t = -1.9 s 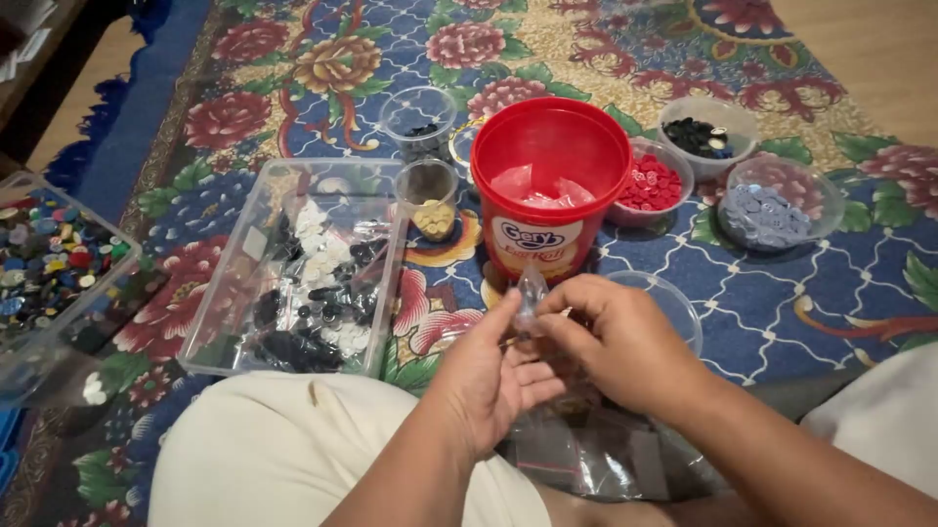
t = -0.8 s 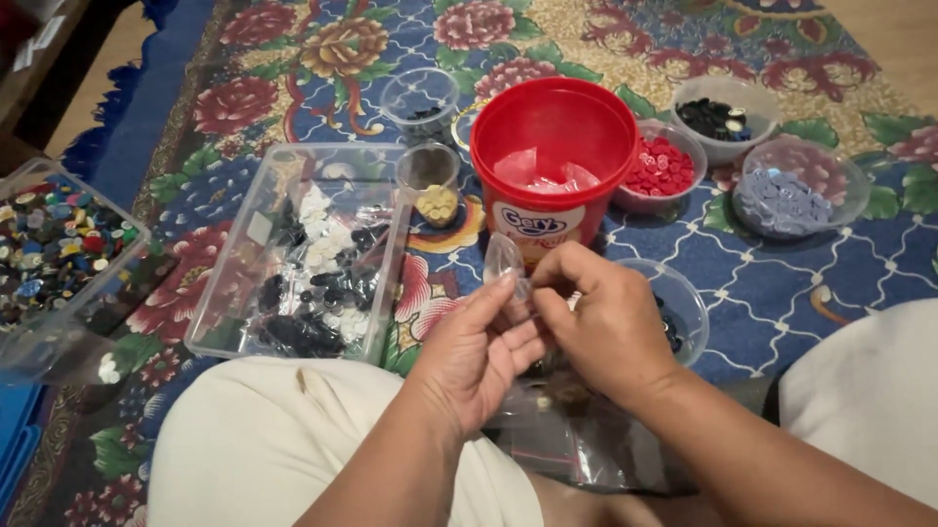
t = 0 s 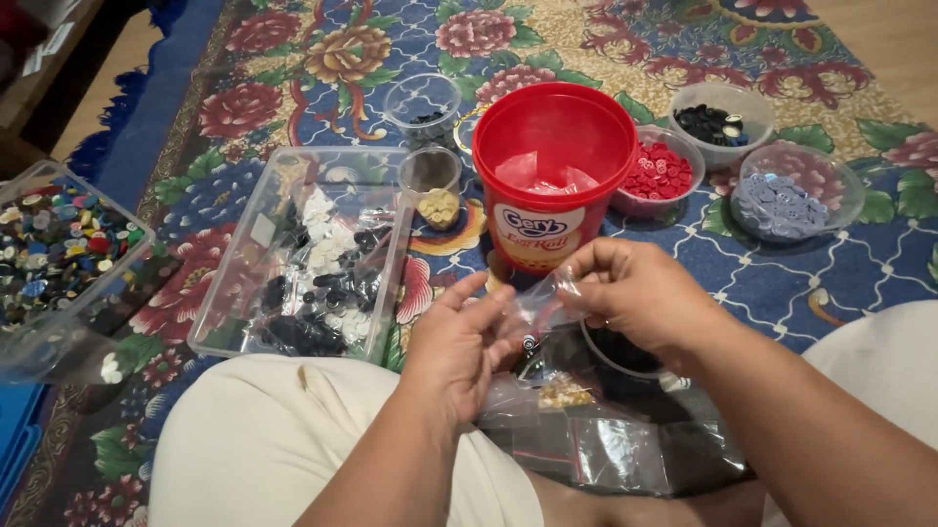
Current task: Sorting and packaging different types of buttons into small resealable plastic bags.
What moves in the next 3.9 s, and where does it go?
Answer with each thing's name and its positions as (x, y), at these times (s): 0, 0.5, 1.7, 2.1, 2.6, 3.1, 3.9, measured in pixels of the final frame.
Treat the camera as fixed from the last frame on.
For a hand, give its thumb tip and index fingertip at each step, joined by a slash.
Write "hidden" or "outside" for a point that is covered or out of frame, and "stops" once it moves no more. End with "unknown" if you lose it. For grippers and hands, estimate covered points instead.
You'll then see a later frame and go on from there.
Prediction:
small clear zip bag: (539, 305) (548, 315) (540, 328) (546, 336) (555, 346) (552, 339) (549, 325)
left hand: (505, 289)/(483, 277) (569, 351)/(549, 280) (548, 360)/(533, 296) (554, 365)/(541, 306) (569, 367)/(556, 314) (567, 364)/(560, 319) (565, 358)/(552, 301)
right hand: (558, 297)/(566, 282) (550, 313)/(554, 312) (626, 350)/(619, 349) (620, 323)/(619, 316) (573, 333)/(561, 334) (567, 318)/(550, 325) (620, 347)/(624, 346)

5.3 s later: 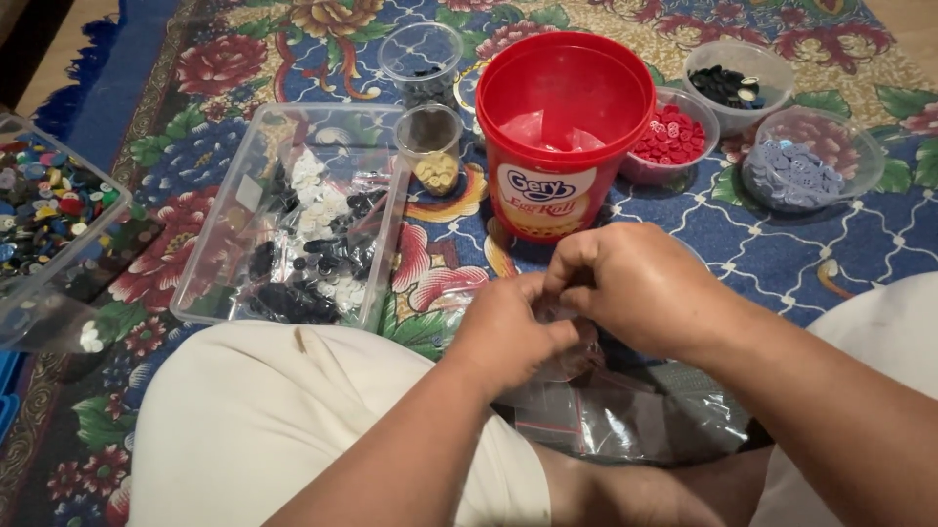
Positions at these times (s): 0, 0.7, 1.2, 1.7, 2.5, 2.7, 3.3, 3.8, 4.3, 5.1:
small clear zip bag: (560, 322) (551, 307) (547, 292) (554, 298) (552, 308) (554, 298) (553, 304) (551, 314) (555, 301) (553, 302)
left hand: (585, 333)/(569, 310) (563, 328)/(557, 314) (565, 316)/(555, 284) (563, 327)/(553, 292) (570, 332)/(564, 296) (569, 324)/(559, 291) (566, 331)/(558, 300) (569, 335)/(561, 303) (566, 328)/(556, 296) (564, 328)/(557, 296)
right hand: (563, 305)/(555, 301) (566, 303)/(547, 294) (625, 333)/(609, 311) (600, 293)/(598, 286) (578, 306)/(559, 300) (597, 277)/(590, 270) (599, 286)/(600, 285) (556, 313)/(562, 298) (626, 341)/(625, 336) (587, 284)/(598, 284)

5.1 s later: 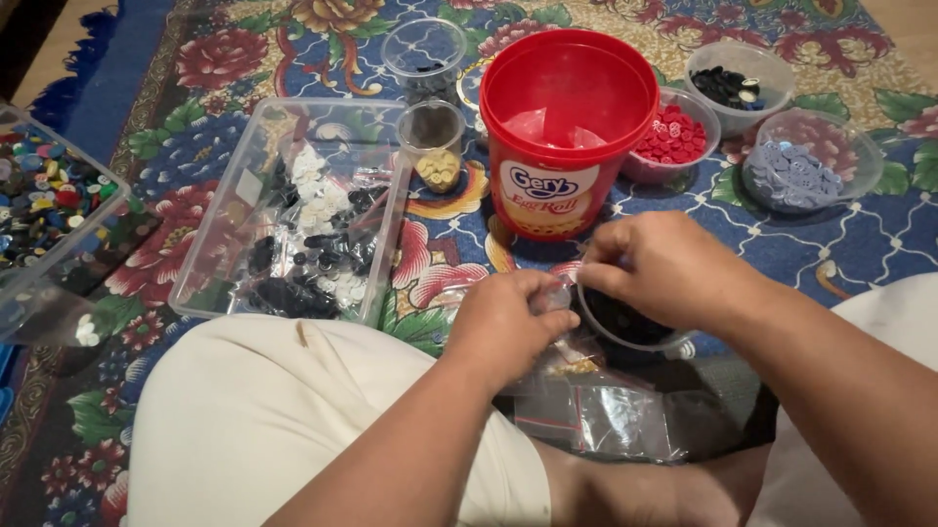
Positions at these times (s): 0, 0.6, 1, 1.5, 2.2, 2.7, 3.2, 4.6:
right hand: (587, 282)/(598, 283) (579, 296)/(580, 296) (615, 284)/(618, 282) (619, 310)/(631, 307) (568, 300)/(566, 294) (560, 310)/(551, 298) (632, 313)/(638, 307) (578, 262)/(592, 266)

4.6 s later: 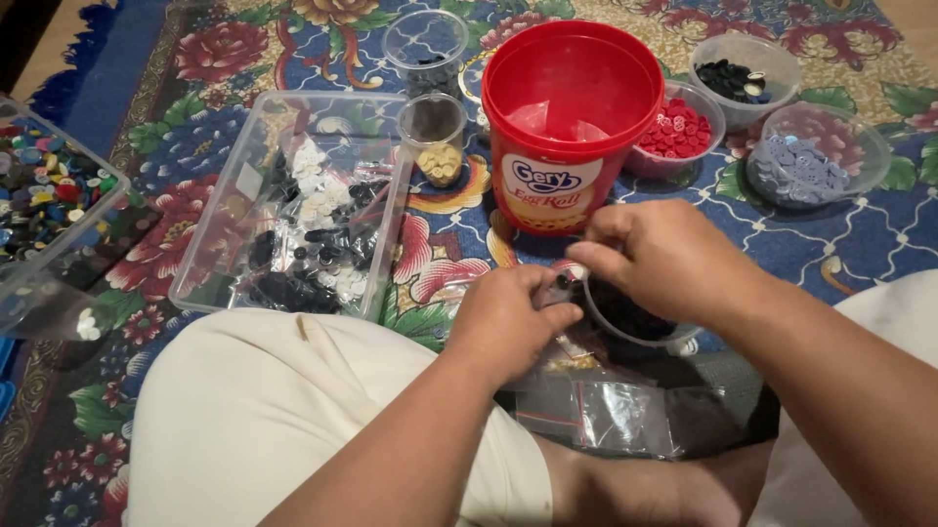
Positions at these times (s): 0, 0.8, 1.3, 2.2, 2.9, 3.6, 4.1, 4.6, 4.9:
small clear zip bag: (557, 291) (554, 305) (555, 312) (555, 314) (559, 318) (557, 292) (545, 300) (550, 301) (554, 306)
left hand: (569, 321)/(559, 297) (566, 329)/(557, 299) (565, 330)/(560, 313) (574, 331)/(569, 314) (568, 341)/(567, 314) (556, 320)/(559, 284) (556, 318)/(561, 302) (555, 321)/(551, 305) (555, 329)/(551, 311)
right hand: (580, 257)/(594, 261) (571, 313)/(567, 304) (568, 317)/(554, 315) (570, 302)/(554, 309) (561, 298)/(543, 306) (573, 271)/(575, 264) (560, 300)/(562, 300) (620, 335)/(614, 337) (631, 313)/(637, 312)

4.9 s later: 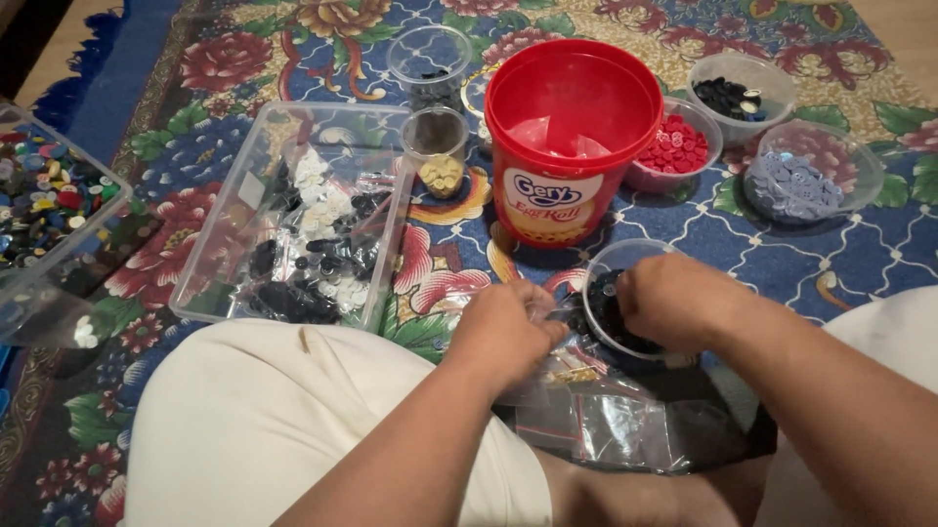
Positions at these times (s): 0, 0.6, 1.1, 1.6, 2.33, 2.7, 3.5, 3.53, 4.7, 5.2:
small clear zip bag: (554, 313) (553, 325) (545, 312) (548, 305) (564, 308) (566, 322) (553, 219) (552, 219) (555, 298) (551, 300)
left hand: (555, 337)/(551, 318) (578, 364)/(575, 337) (583, 355)/(570, 280) (566, 329)/(568, 291) (575, 332)/(576, 304) (557, 289)/(565, 288) (522, 258)/(518, 226) (520, 257)/(517, 225) (554, 285)/(549, 277) (545, 284)/(551, 278)
right hand: (630, 321)/(636, 320) (563, 329)/(558, 322) (561, 340)/(562, 337) (579, 318)/(575, 314) (605, 321)/(610, 322) (610, 315)/(614, 319) (602, 214)/(594, 216) (601, 216)/(593, 218) (575, 287)/(575, 286) (564, 289)/(556, 291)

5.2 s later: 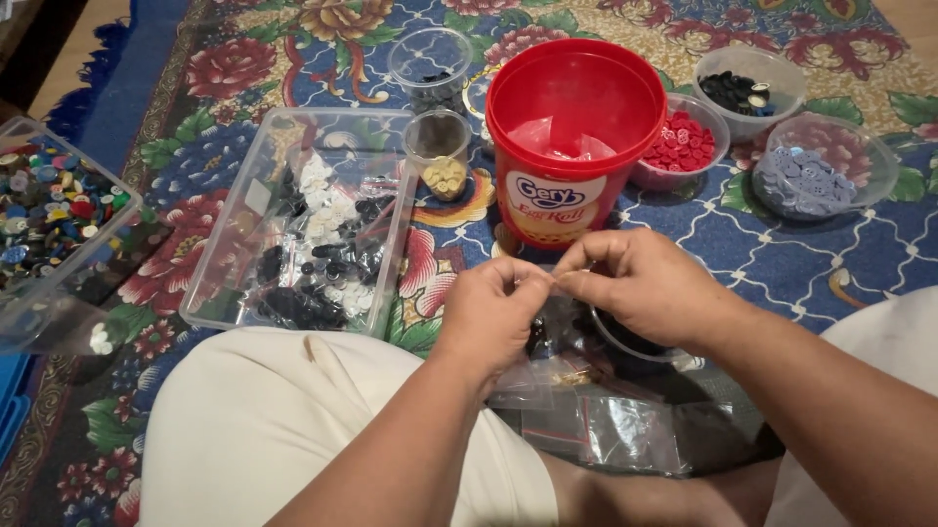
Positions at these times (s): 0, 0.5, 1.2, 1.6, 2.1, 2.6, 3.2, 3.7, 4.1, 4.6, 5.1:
small clear zip bag: (550, 306) (540, 262) (356, 273) stops
red Gery plastic bucket: (570, 141) (570, 141) (566, 151) (591, 179) (608, 189) (577, 164) (566, 143) stops
small clear zip bag: hidden hidden hidden hidden hidden (554, 210) (520, 283) (534, 321) (541, 298) (545, 276) (525, 282)
left hand: (546, 287)/(553, 280) (545, 285)/(541, 273) (481, 225)/(459, 213) (544, 265)/(502, 203) (559, 270)/(496, 205) (532, 239)/(468, 196) (495, 262)/(500, 253) (538, 313)/(524, 336) (565, 327)/(548, 276) (546, 300)/(538, 311) (536, 278)/(524, 306)
right hand: (565, 291)/(558, 293) (571, 238)/(560, 233) (583, 240)/(589, 226) (606, 290)/(597, 296) (561, 255)/(559, 244) (574, 194)/(566, 190) (568, 365)/(535, 359) (550, 336)/(549, 333) (571, 301)/(566, 312) (556, 287)/(557, 306) (543, 283)/(543, 301)

